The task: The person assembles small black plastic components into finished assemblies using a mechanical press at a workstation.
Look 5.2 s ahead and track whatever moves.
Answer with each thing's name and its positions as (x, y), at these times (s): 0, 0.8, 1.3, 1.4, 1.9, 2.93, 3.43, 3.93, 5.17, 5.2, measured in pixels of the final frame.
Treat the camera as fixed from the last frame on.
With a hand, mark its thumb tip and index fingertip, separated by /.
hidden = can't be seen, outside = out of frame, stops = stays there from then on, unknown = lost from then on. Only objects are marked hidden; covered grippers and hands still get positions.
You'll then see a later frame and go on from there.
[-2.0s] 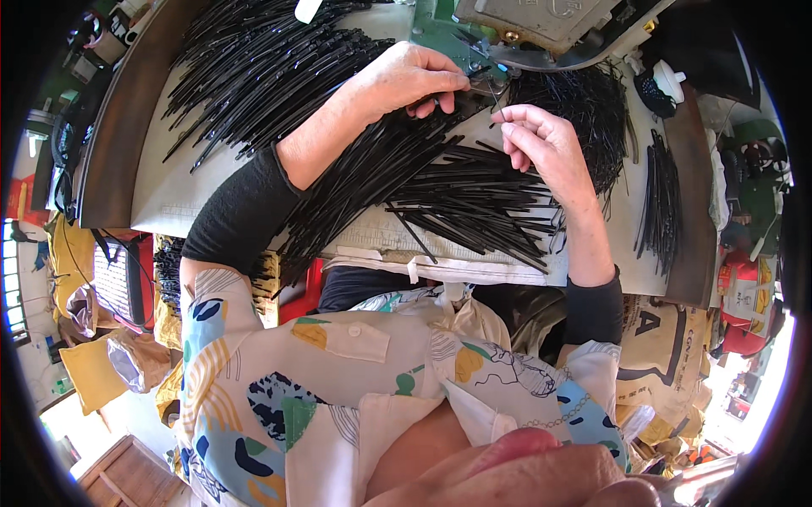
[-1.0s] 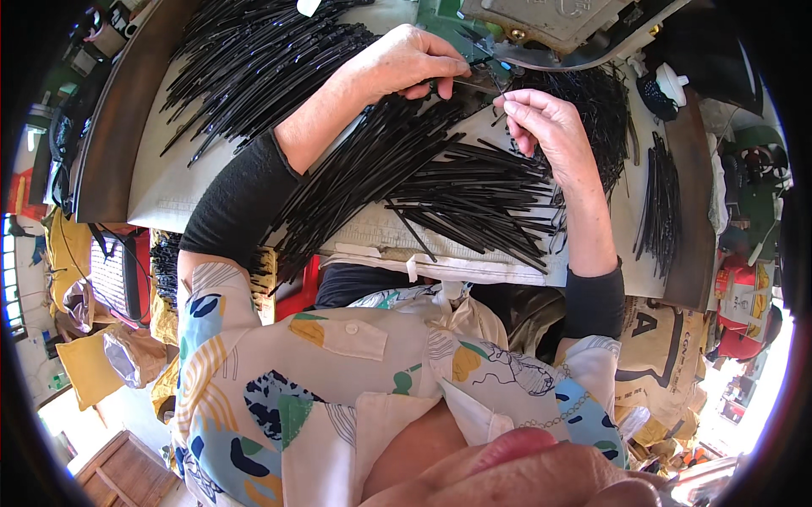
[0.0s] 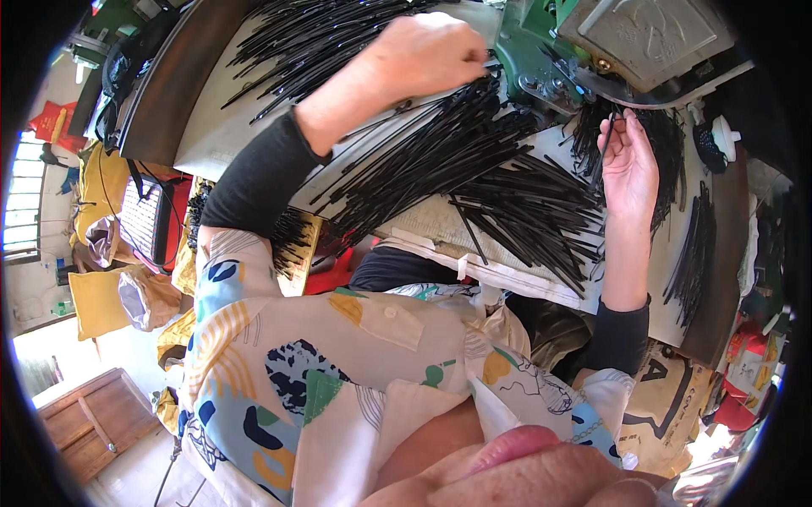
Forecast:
short black strut: (605, 146) (612, 163) (608, 165) (608, 166) (602, 168) (573, 183) (578, 181) (578, 182) (560, 116) (561, 117)
long black rib: hidden hidden hidden hidden (461, 80) (507, 94) (509, 92) (510, 94) (516, 116) (516, 116)
left hand: (484, 70)/(478, 62) (433, 83)/(412, 93) (416, 113)/(407, 109) (424, 101)/(414, 101) (447, 84)/(439, 78) (532, 97)/(521, 84) (536, 97)/(525, 80) (536, 98)/(525, 81) (547, 122)/(527, 128) (548, 122)/(527, 127)
right hand: (634, 123)/(623, 112) (620, 117)/(609, 108) (617, 119)/(603, 109) (616, 120)/(601, 108) (611, 119)/(597, 109) (560, 123)/(546, 119) (567, 120)/(552, 115) (563, 119)/(548, 114) (586, 119)/(568, 113) (588, 118)/(569, 112)

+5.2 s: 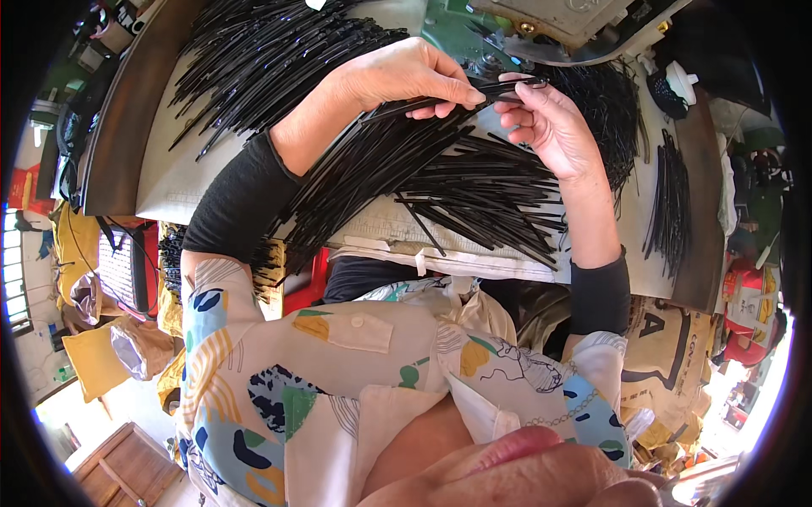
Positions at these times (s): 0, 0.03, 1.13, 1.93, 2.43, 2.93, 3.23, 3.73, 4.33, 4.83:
short black strut: (497, 91) (498, 91) (515, 59) (481, 87) (502, 170) (499, 174) (500, 176) (512, 173) (511, 175) (512, 166)
long black rib: (450, 100) (451, 100) (483, 50) (498, 98) (489, 140) (491, 143) (493, 144) (505, 143) stops
slender black rod: hidden hidden hidden (371, 103) (392, 104) (419, 111) (422, 110) (434, 110) (429, 113) (434, 129)
left hand: (482, 100)/(464, 110) (483, 100)/(464, 109) (469, 41)/(456, 59) (412, 74)/(399, 68) (441, 61)/(438, 62) (473, 56)/(476, 53) (477, 55)/(482, 53) (487, 54)/(492, 50) (487, 56)/(480, 62) (491, 57)/(485, 72)
right hand: (525, 89)/(506, 86) (527, 87)/(507, 84) (561, 70)/(542, 62) (503, 111)/(505, 104) (486, 132)/(481, 125) (492, 119)/(485, 109) (497, 116)/(486, 108) (509, 110)/(496, 105) (508, 109)/(495, 106) (502, 97)/(493, 98)

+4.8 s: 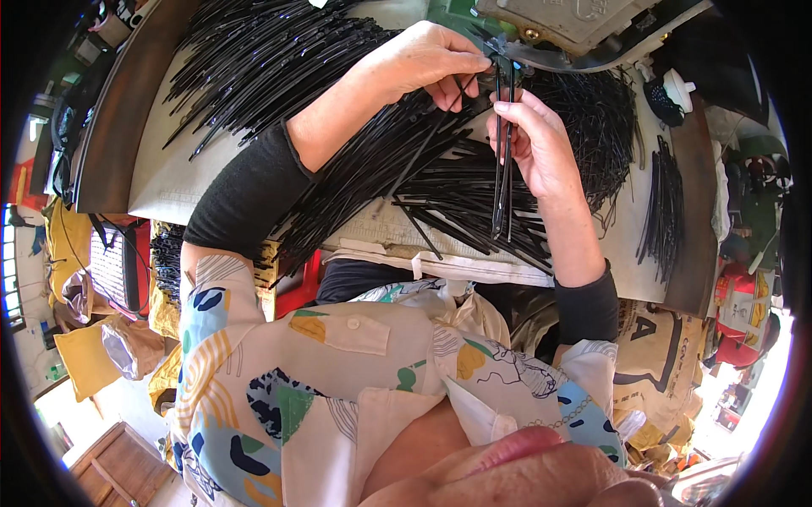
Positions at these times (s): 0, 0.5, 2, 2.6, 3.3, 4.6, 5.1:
long black rib: (499, 152) (492, 145) (611, 176) hidden hidden hidden hidden
slender black rod: (433, 132) (447, 149) hidden hidden hidden hidden hidden
short black strut: hidden hidden hidden (499, 154) (510, 150) (464, 85) (468, 80)
left hand: (493, 62)/(486, 77) (499, 64)/(489, 85) (487, 110)/(475, 114) (492, 139)/(481, 134) (502, 145)/(495, 138) (466, 88)/(466, 82) (467, 85)/(467, 79)
right hand: (502, 102)/(493, 103) (500, 95)/(492, 92) (608, 147)/(592, 134) (577, 143)/(575, 124) (569, 140)/(571, 131) (518, 111)/(499, 105) (518, 108)/(501, 102)

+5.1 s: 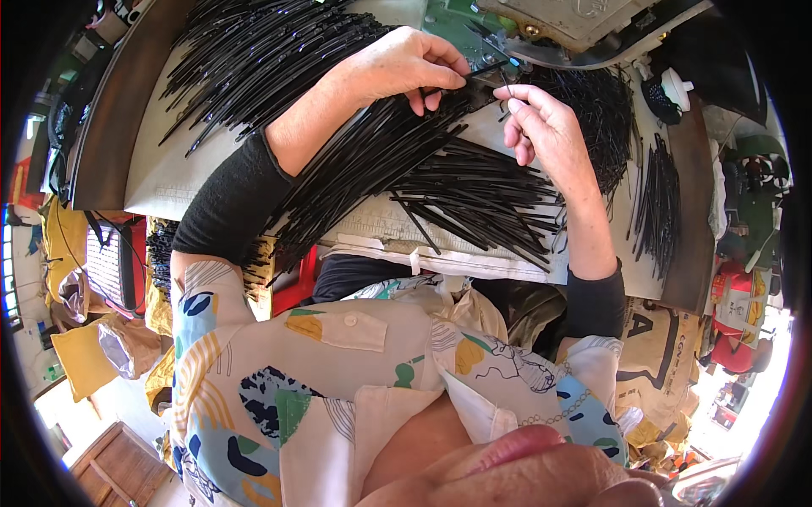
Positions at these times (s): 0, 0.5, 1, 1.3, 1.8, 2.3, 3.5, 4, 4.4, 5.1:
short black strut: (467, 76) (458, 67) (459, 67) (465, 67) (537, 113) (545, 129) (517, 151) (516, 152) (517, 152) hidden
long black rib: hidden hidden hidden hidden hidden (397, 63) (443, 78) (444, 79) (441, 79) (426, 103)
left hand: (466, 81)/(466, 76) (463, 66)/(466, 64) (457, 68)/(462, 66) (464, 74)/(466, 75) (429, 67)/(425, 64) (388, 64)/(383, 58) (454, 84)/(446, 70) (455, 86)/(446, 77) (467, 82)/(454, 92) (438, 101)/(422, 111)
right hand: (517, 104)/(499, 98) (515, 93)/(496, 87) (514, 93)/(494, 88) (535, 84)/(520, 72) (565, 79)/(549, 69) (556, 78)/(538, 71) (503, 96)/(488, 90) (502, 96)/(486, 89) (501, 97)/(482, 92) (478, 105)/(463, 103)

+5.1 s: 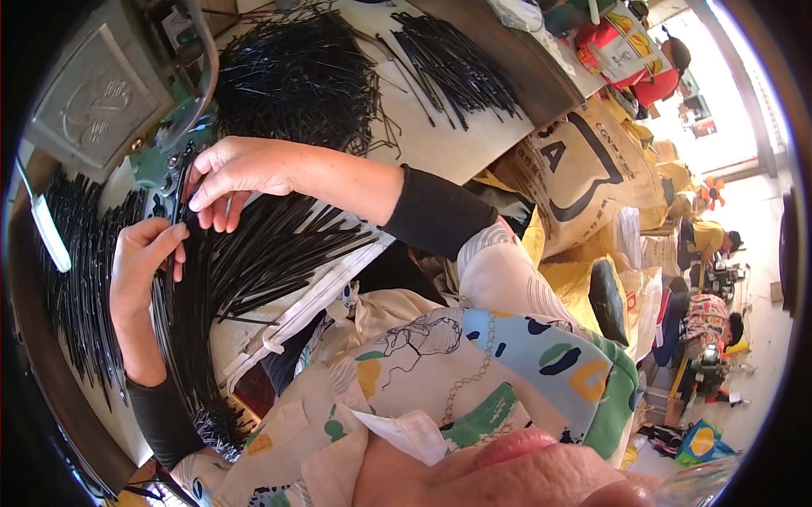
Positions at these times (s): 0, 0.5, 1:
long black rib: (174, 241) (176, 200) (161, 182)
left hand: (180, 227)/(183, 242) (169, 210)/(177, 224) (138, 197)/(151, 202)
right hand: (194, 204)/(194, 208) (193, 163)/(187, 175) (202, 132)/(197, 140)

